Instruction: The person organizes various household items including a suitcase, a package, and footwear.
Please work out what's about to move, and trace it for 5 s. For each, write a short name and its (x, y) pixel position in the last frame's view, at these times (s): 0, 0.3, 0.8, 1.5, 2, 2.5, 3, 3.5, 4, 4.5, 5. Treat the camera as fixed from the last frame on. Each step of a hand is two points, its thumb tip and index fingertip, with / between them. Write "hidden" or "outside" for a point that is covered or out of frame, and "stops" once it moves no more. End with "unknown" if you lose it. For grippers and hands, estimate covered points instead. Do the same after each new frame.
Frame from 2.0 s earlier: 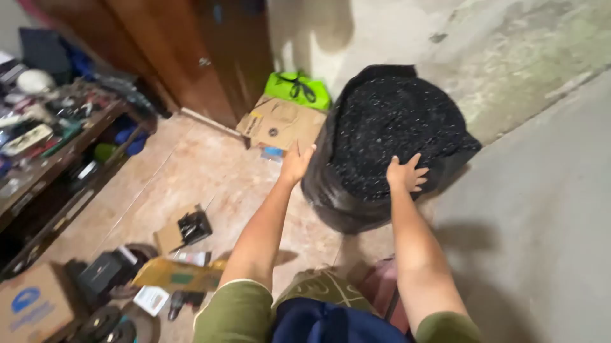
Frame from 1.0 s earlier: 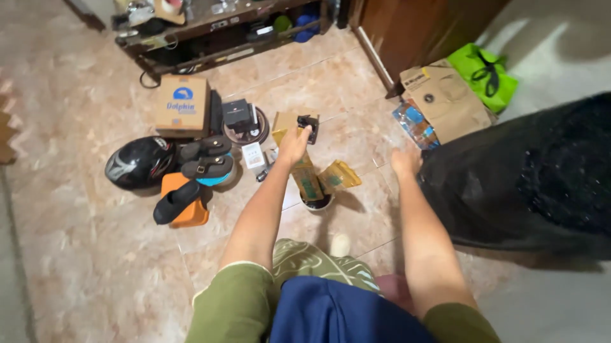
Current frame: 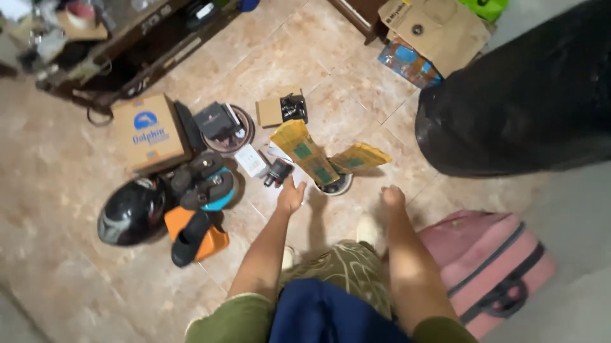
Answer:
white bucket holding two yellow-taped packages: (332, 177) (332, 177) (332, 177) (334, 183) (416, 226) (573, 278) outside outside outside outside outside
left hand: (304, 182)/(289, 173) (303, 186)/(287, 178) (310, 180)/(297, 170) (318, 187)/(321, 173) (371, 203)/(383, 181) (487, 224)/(504, 207) (588, 237)/(595, 201) outside outside outside outside
right hand: (384, 186)/(387, 184) (363, 199)/(364, 198) (344, 187)/(352, 187) (341, 197)/(342, 191) (389, 224)/(390, 217) (487, 251)/(486, 241) (562, 255)/(551, 242) outside outside outside outside

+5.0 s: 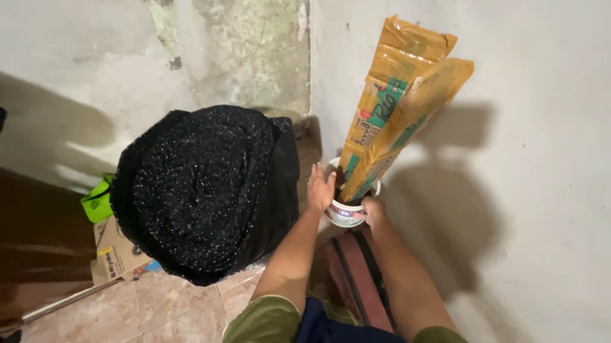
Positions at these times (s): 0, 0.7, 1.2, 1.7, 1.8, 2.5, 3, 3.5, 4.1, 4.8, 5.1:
white bucket holding two yellow-taped packages: (350, 193) (345, 190) (338, 185) (323, 165) (322, 145) (332, 145) (323, 137) (326, 118) (301, 157) stops
left hand: (334, 173)/(317, 161) (327, 164)/(310, 155) (327, 168)/(315, 161) (319, 160)/(307, 154) (321, 145)/(306, 139) (324, 147)/(314, 144) (316, 145)/(308, 143) (323, 155)/(317, 148) (323, 180)/(318, 177) (267, 148)/(255, 143) (210, 184)/(187, 180)
right hand: (363, 198)/(359, 197) (360, 193)/(358, 192) (349, 187)/(347, 184) (336, 170)/(340, 166) (337, 154)/(342, 148) (349, 153)/(353, 150) (339, 148)/(341, 145) (343, 122)/(349, 117) (326, 160)/(324, 161) (282, 163)/(290, 161) (246, 184)/(268, 168)

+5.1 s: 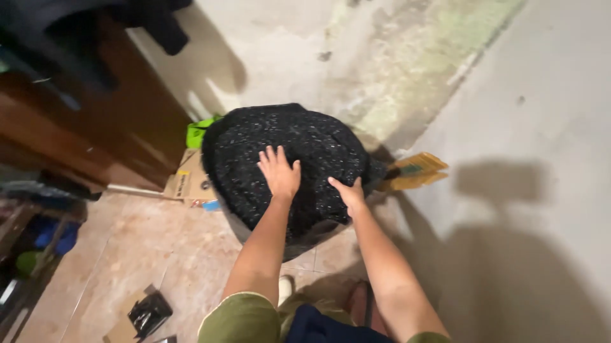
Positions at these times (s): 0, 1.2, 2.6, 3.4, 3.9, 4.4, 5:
large roll of black bubble wrap: (286, 176) (298, 150) (315, 141) (309, 151) stops
left hand: (298, 160)/(279, 145) (248, 151)/(237, 151) (268, 137)/(230, 132) (306, 141)/(302, 136) (318, 177)/(315, 170) (339, 242)/(338, 232) (378, 337)/(374, 321)
right hand: (329, 179)/(357, 176) (326, 138)/(336, 127) (368, 140)/(383, 135) (360, 140)/(363, 136) (384, 179)/(386, 173) (416, 274)/(418, 265) outside

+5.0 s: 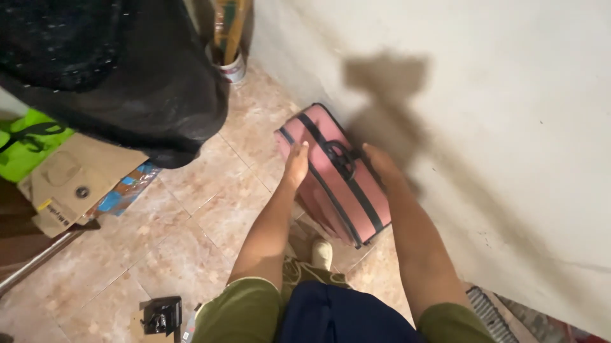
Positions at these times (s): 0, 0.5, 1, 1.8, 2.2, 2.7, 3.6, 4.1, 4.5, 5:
pink suitcase with black stripes: (334, 176) (334, 176) (334, 176) (337, 204) (340, 202) (341, 199) (341, 190) (321, 170) (302, 144) (278, 109)
left hand: (305, 143)/(298, 141) (336, 168)/(326, 166) (353, 163)/(348, 159) (352, 180)/(352, 176) (342, 182)/(349, 177) (340, 177)/(343, 171) (343, 164)/(342, 166) (318, 139)/(317, 142) (296, 115)/(296, 117) (269, 80)/(268, 84)
right hand: (365, 145)/(363, 148) (375, 177)/(372, 177) (376, 176)/(376, 173) (355, 197)/(361, 185) (353, 194)/(351, 186) (349, 181)/(350, 169) (345, 177)/(348, 171) (321, 153)/(324, 147) (298, 128)/(301, 122) (271, 96)/(273, 90)

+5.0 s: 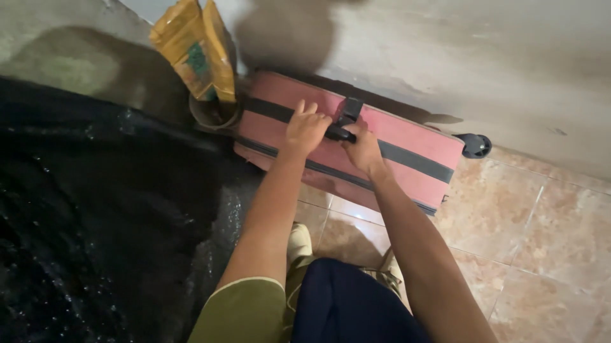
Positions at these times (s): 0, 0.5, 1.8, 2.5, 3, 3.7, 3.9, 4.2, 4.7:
pink suitcase with black stripes: (346, 141) (322, 124) (333, 117) (333, 117) (333, 117) (333, 117) hidden hidden hidden
left hand: (324, 123)/(324, 126) (287, 105)/(291, 106) (331, 105)/(316, 92) (425, 120)/(417, 115) outside/(587, 166) outside outside outside outside
right hand: (343, 143)/(341, 134) (310, 122)/(306, 111) (375, 117)/(389, 100) (537, 154)/(545, 137) outside outside outside outside outside

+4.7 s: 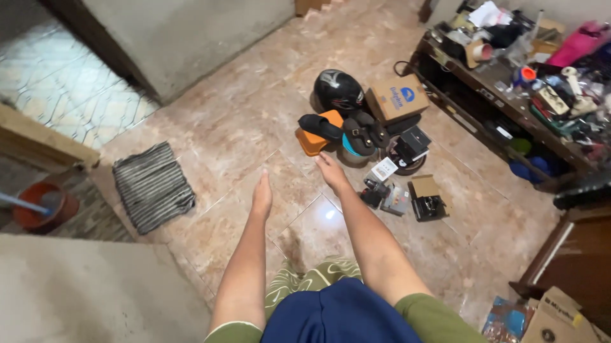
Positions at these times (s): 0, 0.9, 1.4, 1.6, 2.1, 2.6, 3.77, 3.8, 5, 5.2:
left hand: (264, 171)/(268, 171) (300, 118)/(300, 124) (304, 99)/(304, 108) (306, 91)/(307, 100) (296, 81)/(297, 90) (307, 42)/(308, 52) outside outside outside outside
right hand: (316, 158)/(320, 153) (341, 123)/(345, 124) (344, 112)/(348, 115) (345, 105)/(349, 108) (339, 100)/(343, 106) (343, 66)/(345, 73) outside/(357, 5) outside/(358, 6) outside/(403, 12) (409, 14)/(404, 28)

